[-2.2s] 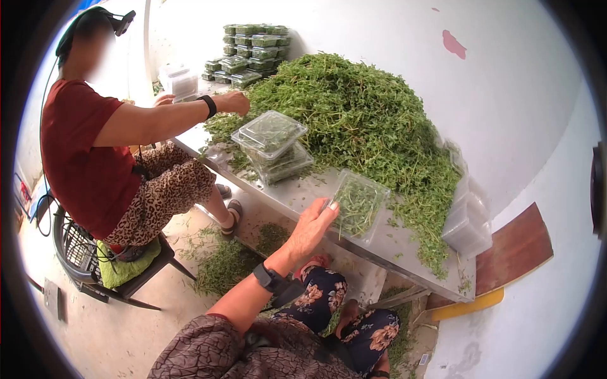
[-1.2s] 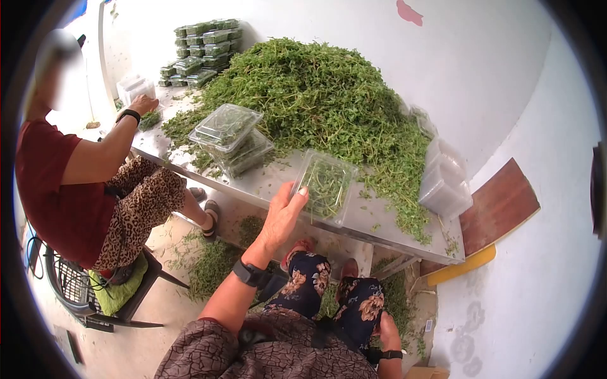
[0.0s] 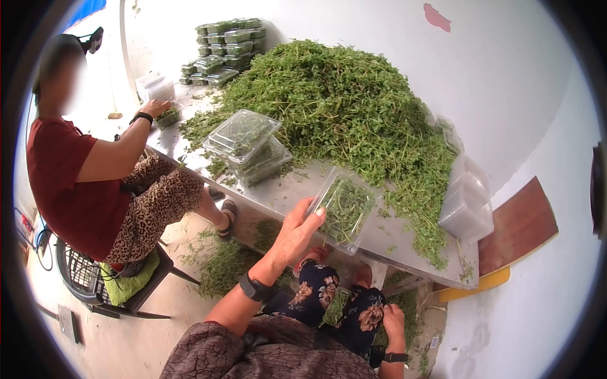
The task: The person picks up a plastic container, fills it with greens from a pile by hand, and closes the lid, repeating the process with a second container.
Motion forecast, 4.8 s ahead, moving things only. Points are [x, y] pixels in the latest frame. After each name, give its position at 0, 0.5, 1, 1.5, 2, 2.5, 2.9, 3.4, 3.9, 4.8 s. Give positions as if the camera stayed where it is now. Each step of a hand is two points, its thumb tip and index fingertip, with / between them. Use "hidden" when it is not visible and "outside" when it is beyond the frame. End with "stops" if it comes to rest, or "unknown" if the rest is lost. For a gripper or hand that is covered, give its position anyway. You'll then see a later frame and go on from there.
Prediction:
clear clamshell container filled with greens: [345, 208] [341, 200] [322, 176] [319, 176] [254, 105] [244, 110] stops
left hand: [322, 211]/[321, 203] [310, 202]/[316, 199] [291, 180]/[297, 178] [290, 177]/[295, 176] [217, 108]/[229, 107] [215, 101]/[210, 105] [209, 108]/[201, 104] [255, 163]/[245, 141] [353, 207]/[354, 198] [359, 218]/[358, 208]
right hand: [385, 305]/[386, 306] [381, 298]/[380, 297] [370, 303]/[372, 301] [363, 304]/[367, 302] [367, 304]/[371, 303] [369, 302]/[373, 302] [369, 301]/[373, 301] [373, 302]/[375, 303] [476, 242]/[482, 231] [470, 210]/[470, 209]

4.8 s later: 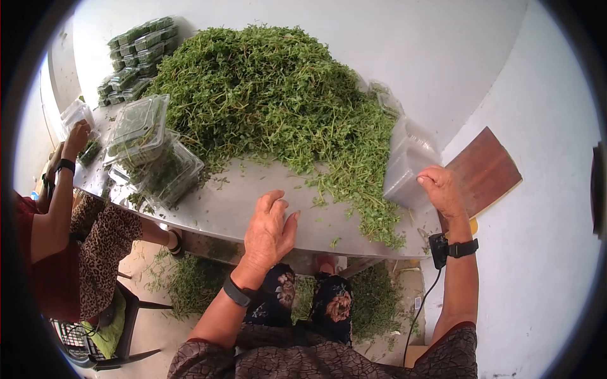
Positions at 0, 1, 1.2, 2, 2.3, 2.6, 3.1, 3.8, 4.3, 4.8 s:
left hand: [291, 216]/[286, 206] [294, 217]/[289, 208] [302, 212]/[302, 197] [395, 200]/[422, 178] [390, 205]/[416, 183] [390, 203]/[417, 178] [395, 207]/[417, 183] [395, 206]/[417, 179] stops
right hand: [420, 180]/[420, 178] [425, 169]/[428, 171] [425, 170]/[427, 173] [425, 170]/[427, 174] [422, 172]/[425, 175] [422, 173]/[425, 177] [422, 173]/[425, 176] [417, 176]/[416, 176] stops

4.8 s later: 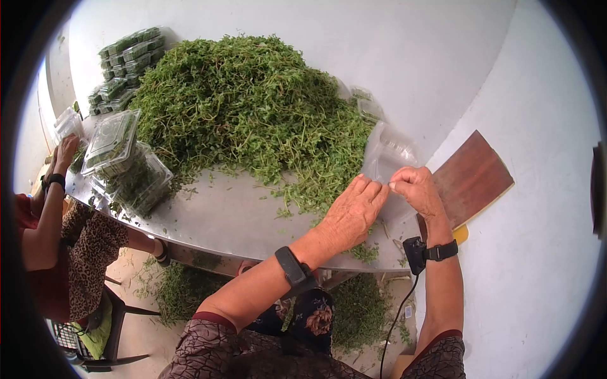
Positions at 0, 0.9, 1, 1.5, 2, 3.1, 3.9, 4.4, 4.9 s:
empty clear clamshell container: [391, 162] [393, 165] [395, 164] [419, 136] [339, 176] [270, 223] [273, 223] stops
left hand: [365, 213]/[386, 185] [368, 199]/[369, 181] [364, 200]/[365, 181] [375, 211]/[385, 181] [343, 229]/[357, 207] [237, 262]/[252, 247] [241, 278]/[257, 261] [246, 279]/[261, 266] [248, 280]/[261, 270]
right hand: [391, 185]/[392, 187] [409, 167]/[406, 172] [417, 158]/[413, 164] [466, 120]/[458, 129] [430, 188]/[424, 184] [296, 282]/[313, 257] [288, 293]/[304, 264] [276, 308]/[292, 272] [273, 312]/[291, 272]

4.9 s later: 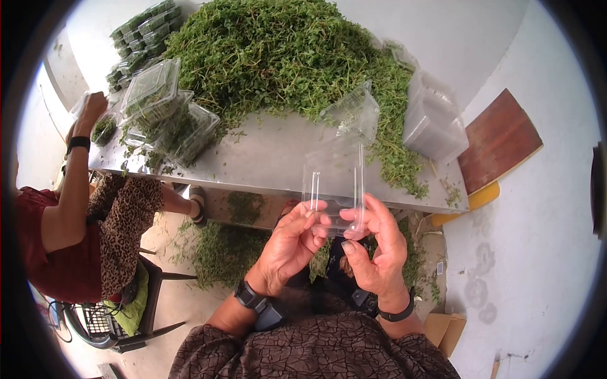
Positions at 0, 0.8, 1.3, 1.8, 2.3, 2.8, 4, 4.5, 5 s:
empty clear clamshell container: [340, 152] [324, 153] [331, 154] [333, 153] [334, 155] [335, 147] [337, 152] [321, 150] [350, 155]
left hand: [310, 214]/[322, 204] [310, 211]/[320, 209] [325, 228]/[325, 206] [324, 221]/[323, 213] [326, 226]/[332, 218] [325, 222]/[330, 212] [297, 213]/[283, 182] [290, 205]/[287, 202] [286, 207]/[282, 201]
right hand: [344, 242]/[364, 195] [359, 211]/[354, 217] [367, 208]/[360, 217] [348, 211]/[350, 203] [341, 215]/[340, 208] [339, 211]/[339, 205] [367, 210]/[360, 219] [350, 224]/[346, 221] [358, 213]/[358, 205]

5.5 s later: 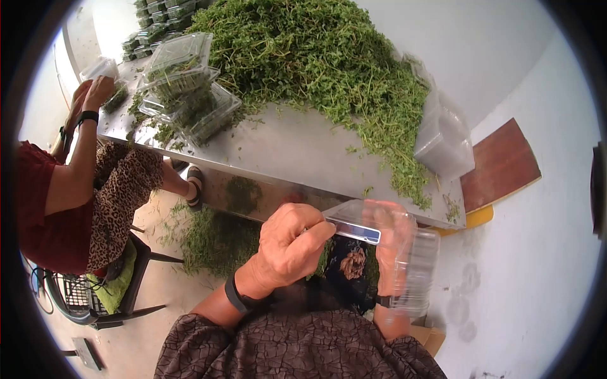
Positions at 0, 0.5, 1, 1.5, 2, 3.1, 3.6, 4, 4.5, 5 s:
empty clear clamshell container: [394, 246] [400, 250] [384, 211] [316, 150] [302, 150] [298, 140] [310, 149] [297, 156] [303, 173] [296, 140]
left hand: [320, 227]/[332, 225] [323, 231]/[330, 231] [327, 224]/[316, 218] [318, 196]/[311, 200] [320, 193]/[314, 195] [284, 184]/[288, 163] [310, 209]/[313, 179] [280, 216]/[265, 194] [254, 166]/[247, 183] [217, 138]/[228, 122]
right hand: [376, 207]/[373, 202] [378, 208]/[377, 204] [379, 203]/[384, 194] [360, 203]/[362, 200] [343, 192]/[341, 203] [352, 172]/[347, 185] [334, 199]/[328, 207] [348, 206]/[340, 221] [347, 186]/[345, 167] [324, 168]/[328, 164]

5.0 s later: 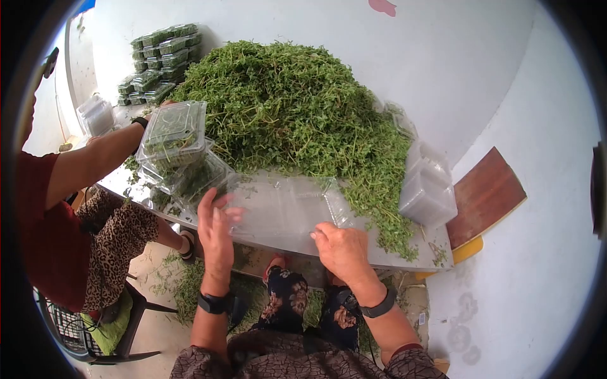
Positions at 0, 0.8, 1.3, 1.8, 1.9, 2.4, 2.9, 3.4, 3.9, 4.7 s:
handful of leafy greens: hidden hidden hidden hidden hidden hidden [368, 191] [373, 207] [367, 201] [340, 196]
left hand: [216, 210]/[223, 192] [291, 239]/[290, 223] [286, 229]/[296, 213] [270, 221]/[279, 208] [270, 223]/[281, 208] [269, 224]/[282, 205] [270, 222]/[282, 208] [271, 225]/[290, 211] [277, 227]/[296, 213] [280, 232]/[294, 210]
right hand: [314, 234]/[318, 230] [333, 210]/[338, 191] [353, 156]/[368, 137] [357, 159]/[359, 156] [364, 155]/[366, 153] [359, 183]/[372, 163] [373, 180]/[373, 180] [384, 201]/[382, 194] [380, 196]/[375, 185] [347, 193]/[343, 184]

